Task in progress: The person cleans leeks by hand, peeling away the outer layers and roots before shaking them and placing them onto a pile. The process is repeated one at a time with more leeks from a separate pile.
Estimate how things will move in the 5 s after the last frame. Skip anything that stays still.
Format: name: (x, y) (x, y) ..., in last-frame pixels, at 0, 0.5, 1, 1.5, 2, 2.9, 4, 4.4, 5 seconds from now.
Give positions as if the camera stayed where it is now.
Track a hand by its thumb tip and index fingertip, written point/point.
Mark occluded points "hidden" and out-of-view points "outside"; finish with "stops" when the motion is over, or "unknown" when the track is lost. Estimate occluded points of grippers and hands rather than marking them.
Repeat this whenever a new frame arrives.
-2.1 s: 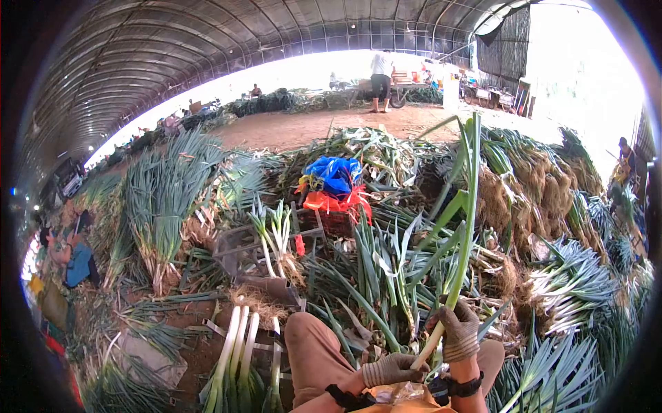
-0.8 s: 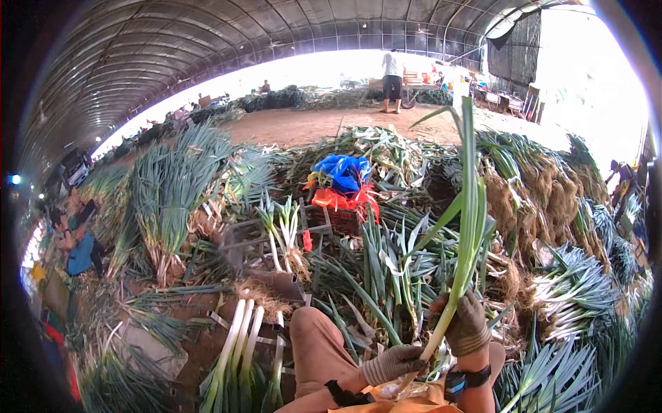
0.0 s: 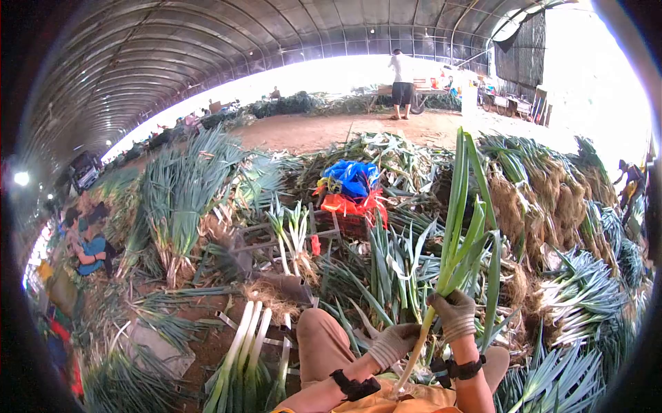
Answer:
long leek with green leaves: (443, 287) (443, 289) (459, 288) (462, 291) (463, 295) (532, 272) (470, 298) stops
left hand: (418, 338)/(422, 331) (407, 362)/(411, 358) (409, 363)/(413, 356) (418, 364)/(419, 358) (409, 367)/(412, 363) (405, 356)/(409, 346) (400, 383)/(409, 380) stops
right hand: (432, 299)/(435, 294) (434, 300)/(434, 297) (446, 297)/(447, 295) (452, 297)/(453, 297) (461, 296)/(459, 296) (538, 258)/(534, 262) (469, 301)/(465, 288) (472, 308)/(462, 289) (476, 307)/(464, 290)

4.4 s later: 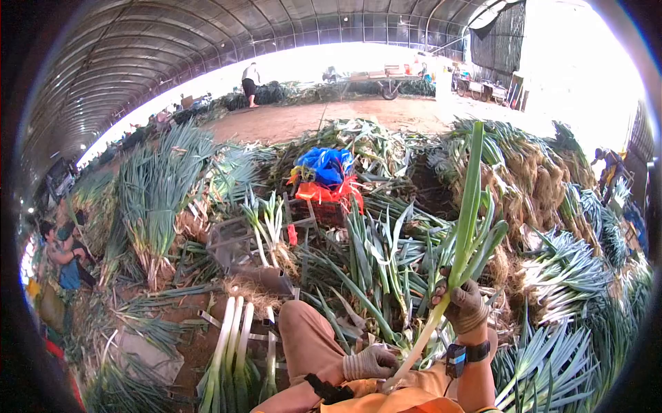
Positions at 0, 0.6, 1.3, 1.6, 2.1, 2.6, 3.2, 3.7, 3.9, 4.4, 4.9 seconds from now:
long leek with green leaves: (454, 283) (454, 284) (482, 271) (446, 277) (448, 295) (432, 306) (430, 303) (447, 291) (462, 285) (486, 266) (439, 295)
left hand: (393, 375)/(402, 370) (392, 374)/(400, 370) (393, 356)/(403, 347) (387, 374)/(393, 368) (400, 362)/(400, 359) (395, 370)/(391, 367) (398, 369)/(392, 370) (393, 352)/(399, 349) (410, 354)/(420, 343) (361, 363)/(365, 352) (400, 348)/(395, 341)
right hand: (458, 290)/(445, 271) (462, 289)/(447, 272) (488, 261)/(487, 251) (443, 271)/(440, 273) (453, 281)/(450, 279) (428, 292)/(431, 291) (425, 290)/(431, 288) (455, 271)/(453, 272) (470, 269)/(461, 267) (500, 249)/(498, 250) (460, 270)/(456, 268)

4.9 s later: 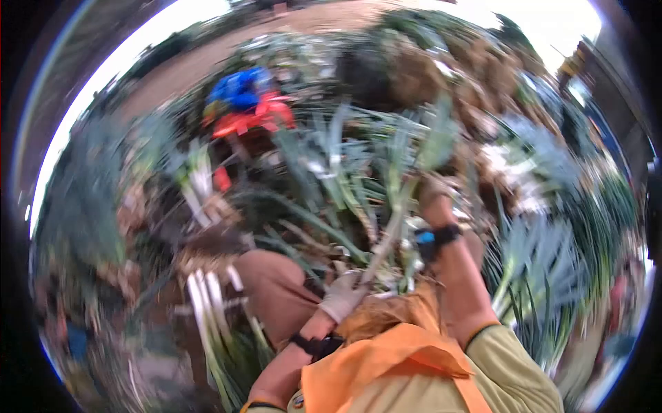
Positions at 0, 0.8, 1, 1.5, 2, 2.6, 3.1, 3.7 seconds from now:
long leek with green leaves: (401, 212) (201, 178) (205, 178) (216, 163) hidden hidden hidden hidden
leek with curved white stalk: (393, 181) (388, 188) (392, 196) (375, 193) (347, 172) (352, 180) (368, 197) (372, 183)
left hand: (372, 284)/(364, 275) (209, 217)/(211, 213) (216, 219)/(215, 215) (245, 192)/(246, 194) (348, 136)/(362, 137) (341, 185)/(348, 186) (350, 218)/(361, 222) (373, 197)/(383, 199)
right hand: (420, 172)/(413, 170) (378, 230)/(379, 230) (391, 232)/(400, 233) (370, 219)/(372, 218) (360, 283)/(358, 274) (359, 264)/(356, 250) (396, 261)/(385, 259) (382, 282)/(372, 273)

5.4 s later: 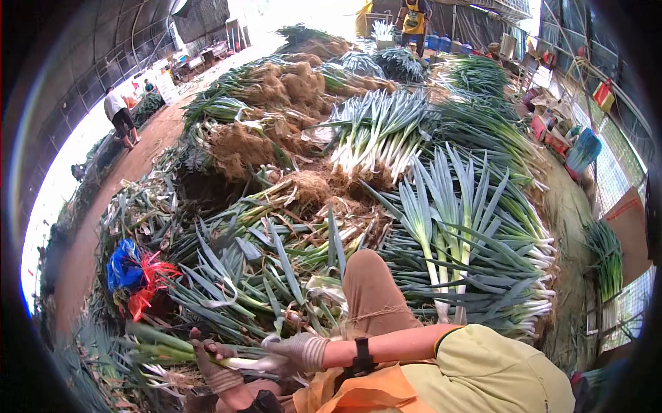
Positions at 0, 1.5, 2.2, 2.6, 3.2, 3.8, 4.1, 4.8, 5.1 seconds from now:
leek with curved white stalk: (207, 358) (149, 353) (257, 332) (250, 331) (249, 338) (220, 347) (189, 345) (184, 344) (193, 349)
left hand: (193, 345)/(195, 329) (129, 325)/(132, 317) (262, 338)/(270, 340) (261, 344)/(269, 344) (262, 351)/(268, 352) (193, 335)/(200, 325) (159, 325)/(166, 312) (160, 322)/(164, 312) (163, 328)/(166, 331)
right hand: (276, 365)/(267, 353) (317, 334)/(316, 329) (310, 370)/(315, 367) (304, 369)/(310, 365) (305, 368)/(305, 363) (311, 371)/(311, 369) (307, 380)/(296, 378) (308, 384)/(307, 380) (358, 375)/(345, 375)

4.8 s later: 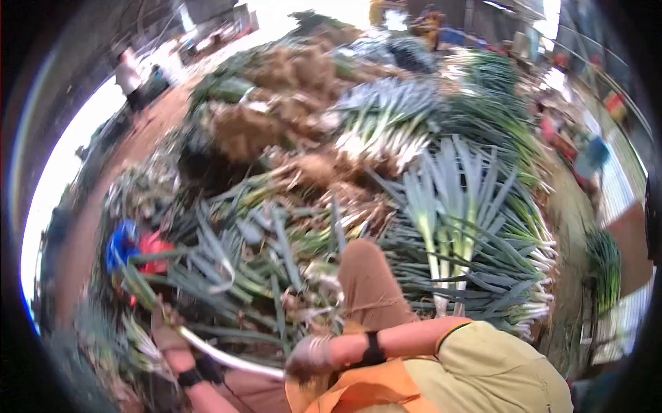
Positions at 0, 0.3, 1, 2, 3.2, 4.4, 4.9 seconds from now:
leek with curved white stalk: (178, 328) (187, 333) (224, 320) (255, 304) (172, 309) (202, 316) (197, 322)
left hand: (155, 305)/(159, 295) (158, 311)/(162, 314) (221, 311)/(233, 313) (284, 334)/(289, 339) (165, 324)/(160, 312) (193, 305)/(188, 302) (194, 312)/(187, 312)
right hand: (301, 375)/(300, 371) (353, 368)/(339, 368) (298, 356)/(296, 350) (307, 331)/(302, 321) (303, 300)/(294, 288) (286, 338)/(286, 337) (311, 357)/(296, 345)

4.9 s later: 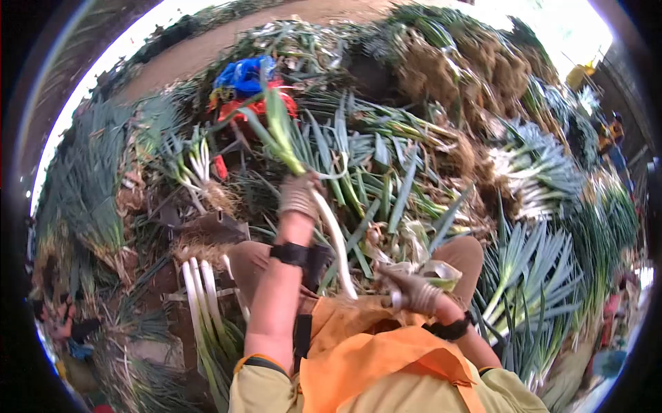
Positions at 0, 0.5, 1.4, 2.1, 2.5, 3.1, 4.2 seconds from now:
leek with curved white stalk: (306, 184) (348, 210) (473, 141) hidden hidden hidden hidden
leek with dry outer skin: hidden hidden hidden (352, 199) (365, 213) (387, 195) (348, 205)
left hand: (314, 173)/(304, 168) (372, 254)/(374, 251) (452, 181)/(437, 144) (340, 248)/(341, 249) (339, 212)/(344, 212) (363, 241)/(360, 236) (337, 194)/(352, 181)
right hand: (386, 298)/(379, 277) (365, 301)/(363, 301) (451, 212)/(444, 207) (367, 228)/(368, 227) (366, 236)/(373, 236) (401, 230)/(405, 221) (371, 250)/(372, 233)

